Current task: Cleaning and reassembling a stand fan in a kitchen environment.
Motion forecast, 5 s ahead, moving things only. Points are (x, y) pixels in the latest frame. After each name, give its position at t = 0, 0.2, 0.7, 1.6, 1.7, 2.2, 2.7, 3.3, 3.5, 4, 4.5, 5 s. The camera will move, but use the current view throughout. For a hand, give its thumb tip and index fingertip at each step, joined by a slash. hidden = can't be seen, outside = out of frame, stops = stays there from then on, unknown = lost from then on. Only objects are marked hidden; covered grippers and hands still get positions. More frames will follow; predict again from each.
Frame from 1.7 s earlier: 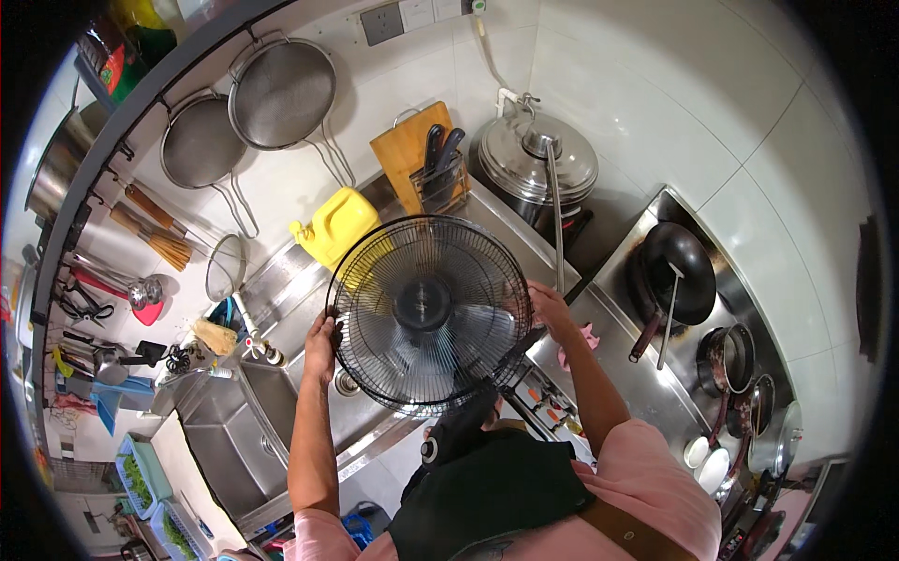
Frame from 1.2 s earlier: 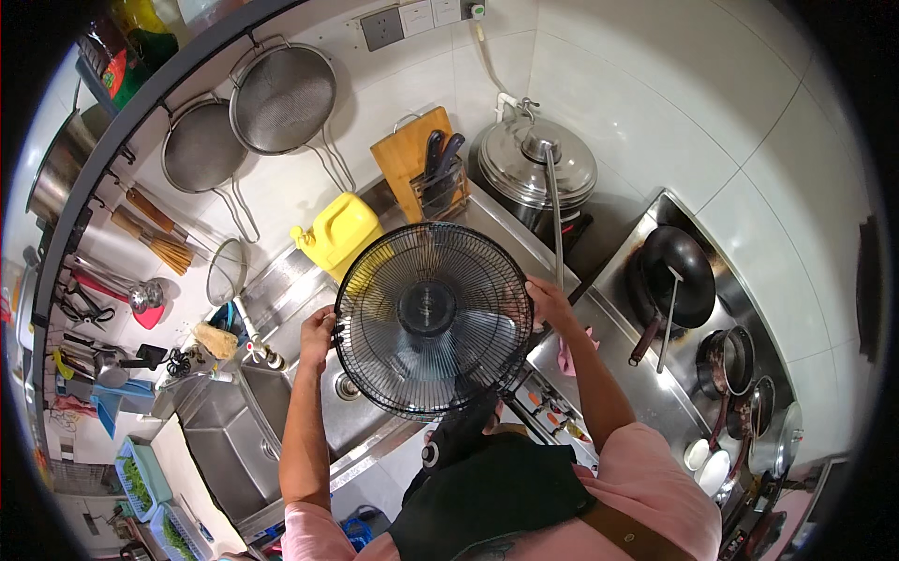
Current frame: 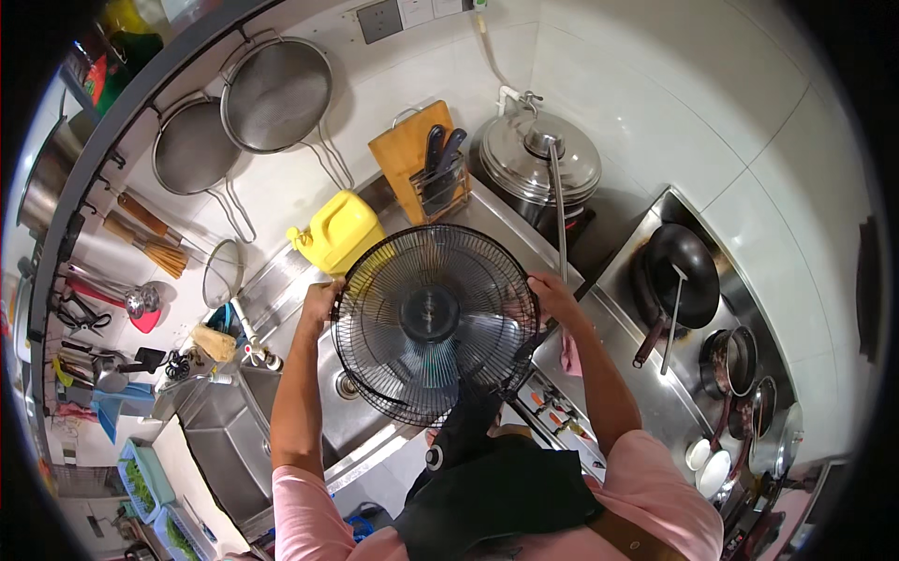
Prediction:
black electric fan with wire grille: (433, 318) (432, 320) (433, 326) (432, 330) (433, 328) (433, 330) (434, 335) (437, 339) (435, 341) (435, 341) (440, 331) (439, 321)
left hand: (341, 277)/(345, 292) (341, 281)/(346, 295) (343, 287)/(350, 302) (341, 286)/(342, 295) (342, 284)/(341, 296) (342, 284)/(334, 303) (341, 292)/(333, 308) (342, 291)/(336, 311) (339, 296)/(335, 315) (324, 311)/(338, 325) (347, 322)/(335, 311) (354, 303)/(350, 298)
right hand: (532, 279)/(525, 277) (532, 286)/(525, 283) (534, 293)/(526, 287) (533, 289)/(532, 281) (535, 289)/(533, 283) (538, 293)/(538, 288) (539, 297)/(540, 292) (540, 308)/(542, 295) (542, 307)/(542, 296) (542, 301)/(539, 295) (541, 286)/(541, 285) (540, 277)/(541, 279)

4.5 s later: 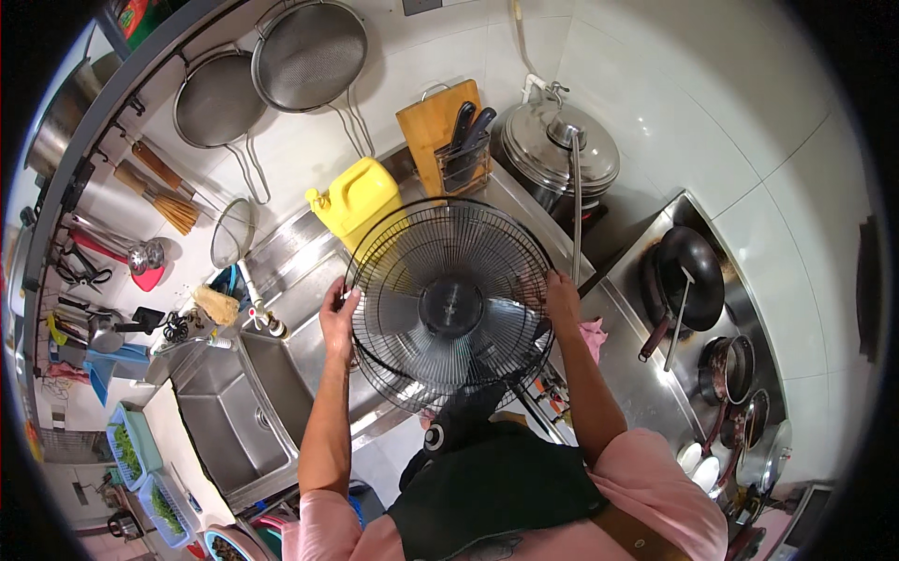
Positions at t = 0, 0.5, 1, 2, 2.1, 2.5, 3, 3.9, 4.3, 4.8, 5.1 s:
left hand: (357, 291)/(344, 280) (366, 272)/(361, 267) (362, 268)/(362, 268) (351, 272)/(362, 276) (350, 271)/(361, 274) (349, 274)/(361, 276) (350, 335)/(358, 329) (401, 397)/(383, 384) (413, 402)/(398, 397) (423, 407)/(409, 404) (426, 408)/(412, 398)
right hand: (555, 272)/(554, 271) (554, 262)/(554, 265) (554, 261)/(553, 265) (553, 268)/(549, 270) (554, 269)/(549, 270) (554, 276)/(550, 274) (556, 305)/(551, 295) (542, 358)/(551, 328) (535, 374)/(544, 334) (527, 380)/(543, 336) (524, 381)/(544, 335)

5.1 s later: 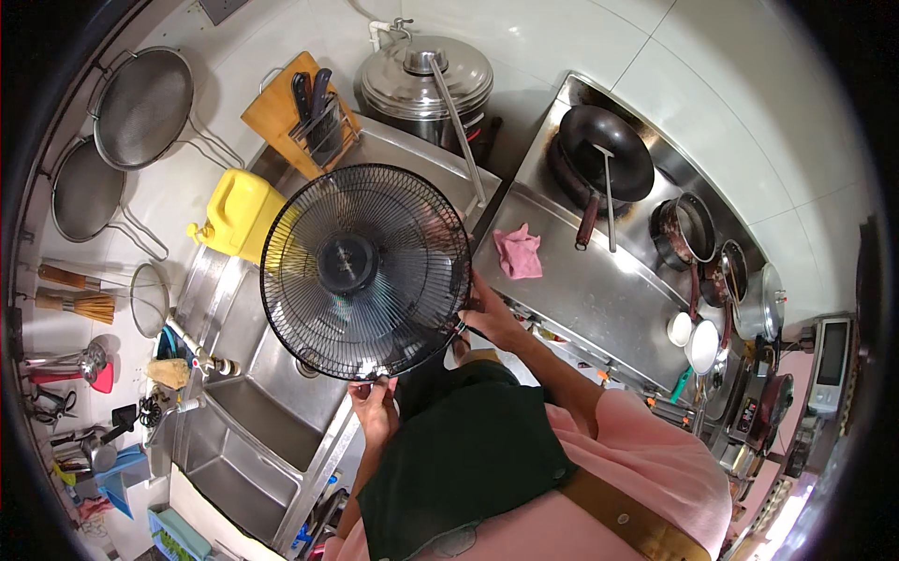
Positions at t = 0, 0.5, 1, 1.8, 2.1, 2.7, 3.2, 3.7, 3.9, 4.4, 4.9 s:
left hand: (382, 381)/(365, 377) (387, 380)/(365, 375) (377, 385)/(365, 380) (278, 332)/(287, 325) (265, 304)/(277, 296) (269, 309)/(275, 296) (272, 315)/(275, 298) (275, 325)/(274, 307) (277, 321)/(274, 308) (293, 395)/(301, 400) (260, 520)/(272, 518)
right hand: (463, 317)/(466, 263) (461, 324)/(464, 269) (464, 317)/(465, 285) (475, 232)/(469, 234) (455, 201)/(456, 204) (457, 201)/(457, 204) (459, 199)/(457, 199) (457, 199)/(455, 198) (468, 198)/(463, 200) (519, 220)/(514, 220) (526, 236)/(516, 244)

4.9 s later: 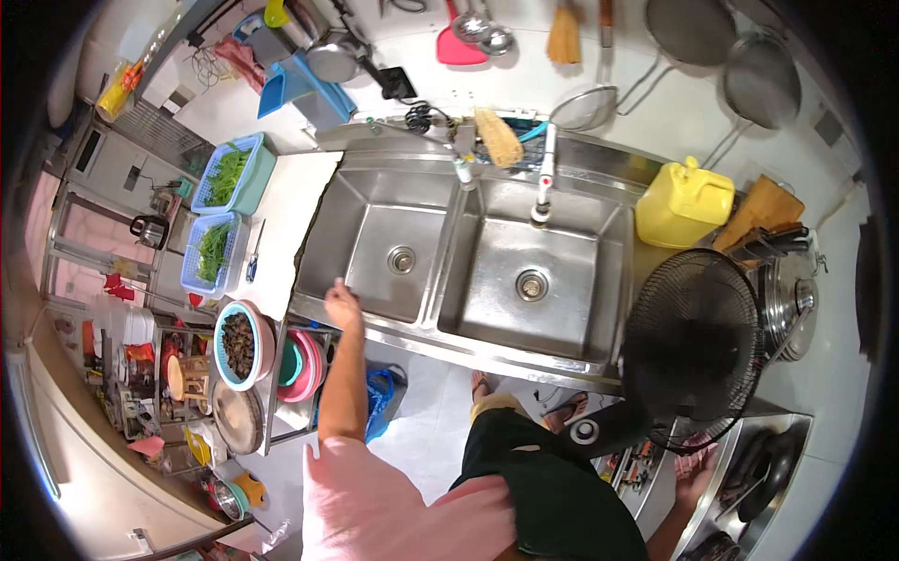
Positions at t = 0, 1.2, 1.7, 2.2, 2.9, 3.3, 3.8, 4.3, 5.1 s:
black electric fan with wire grille: (694, 351) (694, 351) (694, 351) (694, 359) (683, 334) (696, 367) (711, 373) (702, 359) (688, 352)
thin black fan guard ring: (695, 351) (695, 351) (695, 351) (694, 360) (682, 334) (696, 367) (710, 374) (702, 361) (688, 354)
blue and white screwdriver: (254, 261) hidden (679, 494) (661, 537) (644, 516) outside (772, 506) (780, 436) (769, 452)
left hand: (339, 280)/(345, 292) (405, 304)/(405, 291) (613, 452)/(623, 425) (709, 450)/(712, 446) (709, 419)/(706, 419) (724, 447)/(727, 441) (670, 451)/(665, 456) (657, 424)/(647, 428) (648, 428)/(635, 433)
right hand: (715, 451)/(704, 444) (701, 460)/(687, 437) (656, 470)/(647, 446) (621, 487)/(624, 483) (607, 464)/(626, 472) (627, 514)/(635, 517) (763, 485)/(766, 479) (767, 400)/(765, 388) (747, 432)/(743, 419)

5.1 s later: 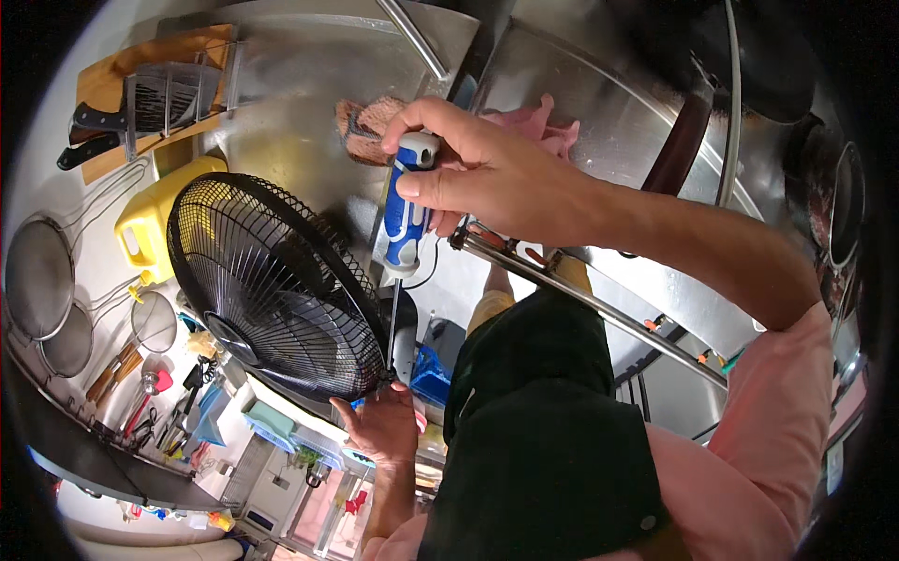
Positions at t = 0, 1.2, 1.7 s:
black electric fan with wire grille: (275, 292) (285, 287) (274, 319)
thin black fan guard ring: (279, 288) (290, 281) (278, 314)
blue and white screwdriver: (403, 245) (467, 314) (467, 288)
left hand: (333, 401)/(368, 373) (344, 393)/(363, 369) (404, 357)/(412, 350)
right hand: (405, 185)/(393, 157) (519, 279)/(507, 244) (517, 241)/(493, 204)

